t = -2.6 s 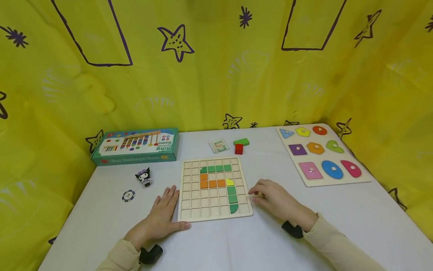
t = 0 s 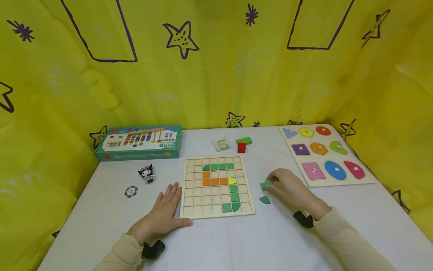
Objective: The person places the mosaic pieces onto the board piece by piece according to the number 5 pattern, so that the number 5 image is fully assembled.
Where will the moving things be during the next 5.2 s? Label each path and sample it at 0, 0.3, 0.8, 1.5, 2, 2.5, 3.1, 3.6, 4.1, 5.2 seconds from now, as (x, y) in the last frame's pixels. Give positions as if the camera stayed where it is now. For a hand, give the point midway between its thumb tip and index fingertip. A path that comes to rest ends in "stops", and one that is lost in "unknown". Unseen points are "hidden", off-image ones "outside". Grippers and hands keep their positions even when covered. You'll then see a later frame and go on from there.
green square mosaic tile: (269, 183) (235, 194) (217, 207) stops
green quarter-circle mosaic tile: (265, 199) (265, 199) (265, 199) (264, 199) (263, 198) (232, 203) (207, 207) stops
green square mosaic tile: (264, 187) (264, 187) (264, 187) (264, 187) (264, 187) (264, 187) (264, 187) (264, 187) (264, 184) (212, 198)
right hand: (269, 186) (237, 196) (221, 211) (252, 195) (267, 201) (234, 207) (211, 211) (218, 204) (264, 186) (215, 199)

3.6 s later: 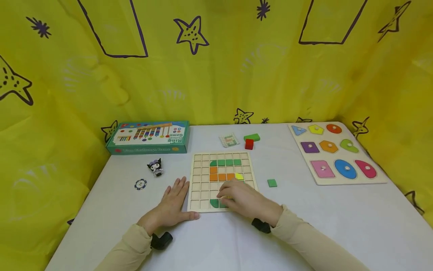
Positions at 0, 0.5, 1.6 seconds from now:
green square mosaic tile: (272, 183) (271, 181) (219, 193)
right hand: (225, 200) (271, 184) (222, 195)

